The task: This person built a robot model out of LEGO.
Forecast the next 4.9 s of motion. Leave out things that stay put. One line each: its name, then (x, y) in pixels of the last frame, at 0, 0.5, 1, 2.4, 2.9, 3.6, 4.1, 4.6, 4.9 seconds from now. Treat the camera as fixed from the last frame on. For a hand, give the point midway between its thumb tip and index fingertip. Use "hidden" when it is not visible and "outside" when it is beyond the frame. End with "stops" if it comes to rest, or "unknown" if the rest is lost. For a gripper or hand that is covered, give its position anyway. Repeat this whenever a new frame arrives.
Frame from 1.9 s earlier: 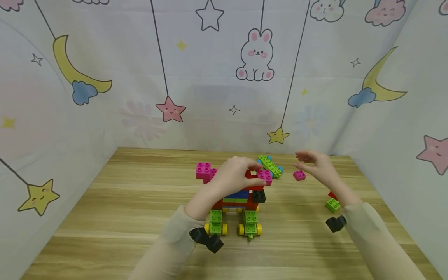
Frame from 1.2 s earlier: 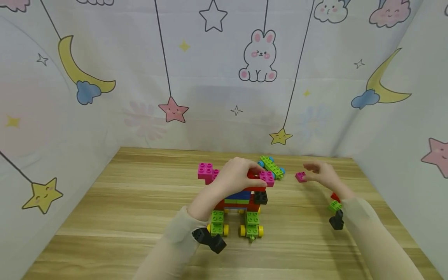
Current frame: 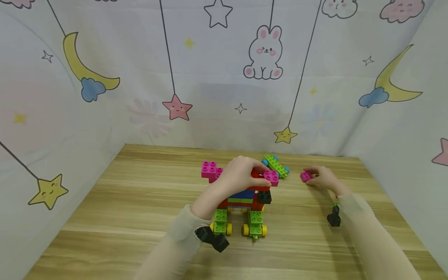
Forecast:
small pink square brick: (306, 177) (310, 173) (306, 163) (281, 171) stops
right hand: (299, 175) (302, 172) (298, 163) (272, 174) stops

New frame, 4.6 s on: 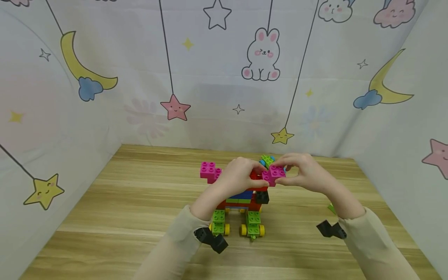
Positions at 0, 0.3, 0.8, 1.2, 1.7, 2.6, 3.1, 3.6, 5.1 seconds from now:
left hand: (263, 178) (263, 177) (263, 177) (263, 177) (263, 177) (264, 178) (256, 170) (237, 170) (233, 175)
right hand: (270, 174) (269, 174) (270, 174) (270, 174) (270, 174) (285, 165) (313, 161) (331, 164) (333, 192)

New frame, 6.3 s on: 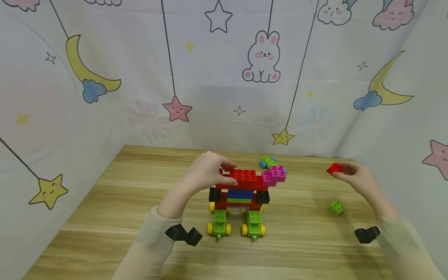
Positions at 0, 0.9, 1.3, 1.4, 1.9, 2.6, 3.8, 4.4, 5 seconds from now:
small red square brick: (335, 170) (278, 144) (256, 152) (252, 155) (245, 166) (244, 169) stops
right hand: (328, 168) (274, 144) (252, 152) (249, 155) (240, 166) (239, 169) stops

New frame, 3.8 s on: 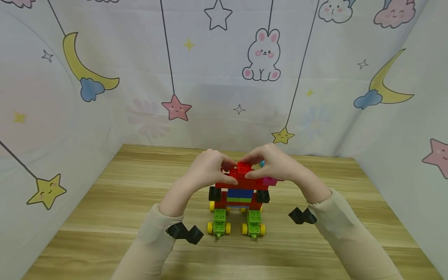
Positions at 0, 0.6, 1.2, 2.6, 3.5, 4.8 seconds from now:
right hand: (239, 170) (238, 170) (239, 170) (237, 171) (237, 172) (251, 158)

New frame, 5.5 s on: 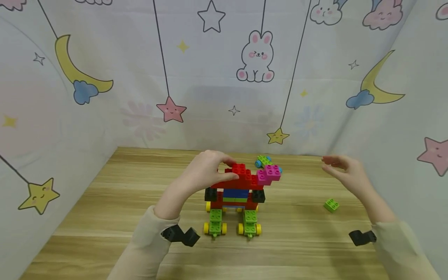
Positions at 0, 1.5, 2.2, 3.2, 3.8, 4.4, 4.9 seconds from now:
small lime green square brick: (332, 205) (331, 205) (329, 194) (290, 152) (255, 153) (241, 161) (238, 164)
right hand: (316, 161) (324, 203) (322, 192) (283, 151) (251, 153) (237, 162) (234, 164)

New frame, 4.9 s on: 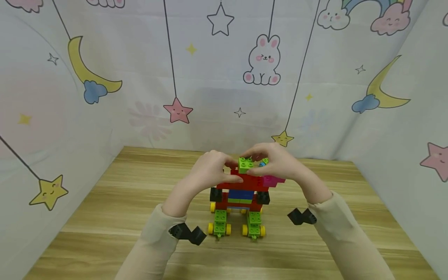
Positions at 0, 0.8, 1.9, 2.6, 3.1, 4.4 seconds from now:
right hand: (240, 165) (239, 165) (239, 166) (239, 166) (239, 165) (277, 144)

